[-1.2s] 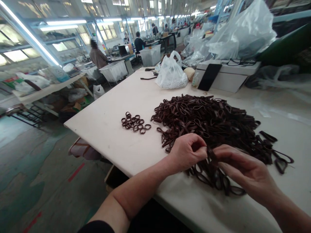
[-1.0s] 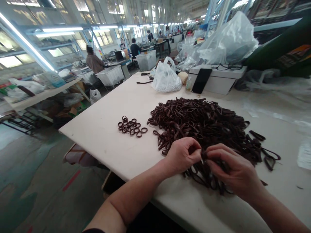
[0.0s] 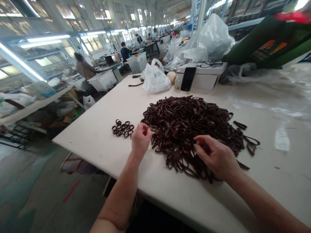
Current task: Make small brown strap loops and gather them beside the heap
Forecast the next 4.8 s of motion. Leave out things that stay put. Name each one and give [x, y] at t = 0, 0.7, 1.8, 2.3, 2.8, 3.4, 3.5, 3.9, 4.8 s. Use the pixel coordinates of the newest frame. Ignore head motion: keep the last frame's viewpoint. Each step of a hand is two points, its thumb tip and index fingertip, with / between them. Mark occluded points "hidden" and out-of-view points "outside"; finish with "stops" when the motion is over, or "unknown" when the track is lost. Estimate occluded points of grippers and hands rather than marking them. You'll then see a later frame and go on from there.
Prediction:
brown strap loop: hidden hidden [188, 144] [230, 187] [282, 221] outside outside outside outside
left hand: [148, 130]/[148, 130] [141, 125]/[142, 125] [191, 147]/[185, 144] [221, 184]/[211, 188] outside/[270, 227] outside outside outside outside
right hand: [196, 146]/[195, 142] [195, 146]/[193, 146] [193, 146]/[190, 143] [255, 192]/[253, 197] outside outside outside outside outside

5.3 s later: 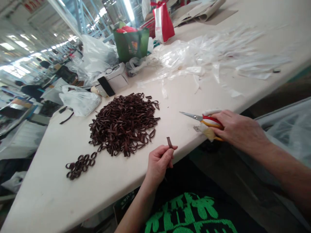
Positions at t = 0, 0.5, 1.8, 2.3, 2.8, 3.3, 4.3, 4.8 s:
red and yellow handled scissors: [207, 123] [188, 112] stops
brown strap loop: [170, 143] [163, 153] [119, 136] [122, 136] [120, 140] [124, 137] [123, 136] hidden
left hand: [173, 148]/[177, 148] [164, 159]/[168, 161] [119, 135]/[119, 134] [119, 139]/[117, 138] [118, 141]/[117, 139] [122, 139]/[121, 138] [125, 138]/[123, 138] [107, 142]/[104, 146]
right hand: [211, 127]/[208, 122] [175, 142]/[166, 135] [117, 139]/[120, 139] [126, 134]/[126, 135] [122, 141]/[123, 142] [127, 134]/[125, 135] [126, 131]/[124, 133] [121, 132]/[118, 131]

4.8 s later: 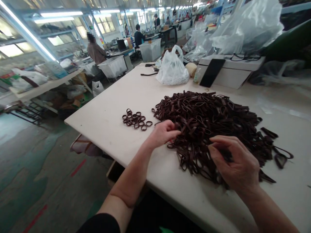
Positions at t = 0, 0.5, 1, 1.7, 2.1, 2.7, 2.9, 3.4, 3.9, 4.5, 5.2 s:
brown strap loop: hidden [157, 124] [205, 139] [209, 148] [203, 145] [208, 146] [187, 131] hidden hidden hidden hidden
brown strap loop: hidden hidden hidden hidden hidden hidden hidden hidden [169, 126] [202, 141] [209, 144]
left hand: [179, 134]/[172, 133] [156, 126]/[155, 124] [198, 143]/[196, 143] [205, 151]/[201, 148] [199, 143]/[199, 142] [199, 145]/[199, 146] [183, 132]/[183, 131] [158, 127]/[159, 125] [173, 125]/[168, 124] [210, 134]/[200, 129] [210, 148]/[200, 149]
right hand: [212, 147]/[211, 142] [210, 146]/[207, 145] [211, 146]/[205, 136] [214, 148]/[208, 148] [210, 151]/[210, 155] [218, 148]/[212, 148] [210, 147]/[210, 145] [212, 145]/[209, 143] [210, 145]/[207, 141] [207, 149]/[204, 150] [214, 150]/[205, 140]

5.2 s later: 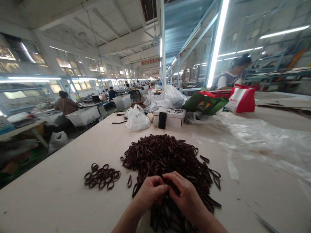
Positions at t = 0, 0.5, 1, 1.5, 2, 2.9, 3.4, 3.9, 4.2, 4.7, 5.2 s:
brown strap loop: [166, 183] [167, 182] [166, 184] [166, 183] [111, 177] hidden hidden hidden hidden hidden hidden
brown strap loop: [130, 182] [130, 182] [130, 182] [130, 182] [130, 182] [165, 186] [162, 185] [167, 187] [166, 186] [112, 178] hidden
left hand: [168, 188]/[162, 191] [165, 186]/[162, 186] [163, 185]/[163, 187] [161, 183]/[162, 182] [113, 178]/[112, 178] [170, 194]/[160, 195] [158, 186]/[157, 184] [162, 189]/[162, 187] [160, 187]/[160, 185] [115, 181]/[114, 178] [132, 182]/[132, 183]
right hand: [171, 188]/[162, 180] [172, 186]/[172, 189] [173, 189]/[172, 190] [170, 186]/[170, 187] [168, 183]/[167, 181] [167, 186]/[161, 182] [165, 190]/[164, 189] [168, 189]/[168, 189] [170, 188]/[167, 186] [166, 186]/[163, 180] [165, 188]/[162, 186]

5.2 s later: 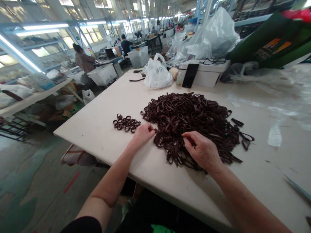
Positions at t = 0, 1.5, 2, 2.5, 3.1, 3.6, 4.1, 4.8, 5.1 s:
brown strap loop: [155, 131] [183, 135] [185, 137] [186, 138] [141, 126] hidden hidden hidden hidden
brown strap loop: hidden hidden hidden hidden hidden [163, 135] [186, 138] [183, 136] [184, 139]
left hand: [153, 131]/[153, 132] [182, 135]/[179, 134] [183, 138]/[182, 137] [180, 137]/[180, 137] [143, 128]/[140, 129] [163, 135]/[157, 138] [193, 145]/[180, 145] [182, 136]/[179, 135] [185, 138]/[181, 137]
right hand: [186, 139]/[183, 137] [188, 140]/[186, 139] [190, 140]/[189, 141] [192, 140]/[189, 138] [188, 137]/[186, 135] [189, 136]/[186, 133] [190, 137]/[183, 132] [187, 141]/[186, 140] [187, 142]/[185, 143]

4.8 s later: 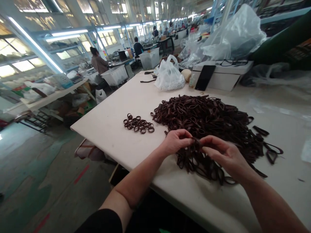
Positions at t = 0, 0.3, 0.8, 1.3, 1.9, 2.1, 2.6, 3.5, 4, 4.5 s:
brown strap loop: [197, 142] [198, 145] [197, 146] [198, 144] [148, 127] hidden hidden hidden hidden hidden
brown strap loop: hidden hidden hidden hidden hidden [166, 141] [196, 141] [192, 144] [199, 145] [193, 143]
left hand: [196, 142]/[192, 140] [198, 144]/[194, 143] [196, 145]/[193, 144] [189, 144]/[192, 141] [151, 129]/[149, 128] [165, 140]/[161, 141] [197, 142]/[190, 141] [192, 141]/[189, 141] [194, 145]/[193, 146] [184, 140]/[184, 139]
right hand: [201, 147]/[199, 146] [201, 149]/[199, 149] [198, 148]/[197, 150] [204, 148]/[200, 145] [206, 142]/[202, 139] [203, 143]/[199, 140] [201, 143]/[194, 138] [200, 149]/[196, 149] [205, 149]/[203, 148] [200, 147]/[199, 143]

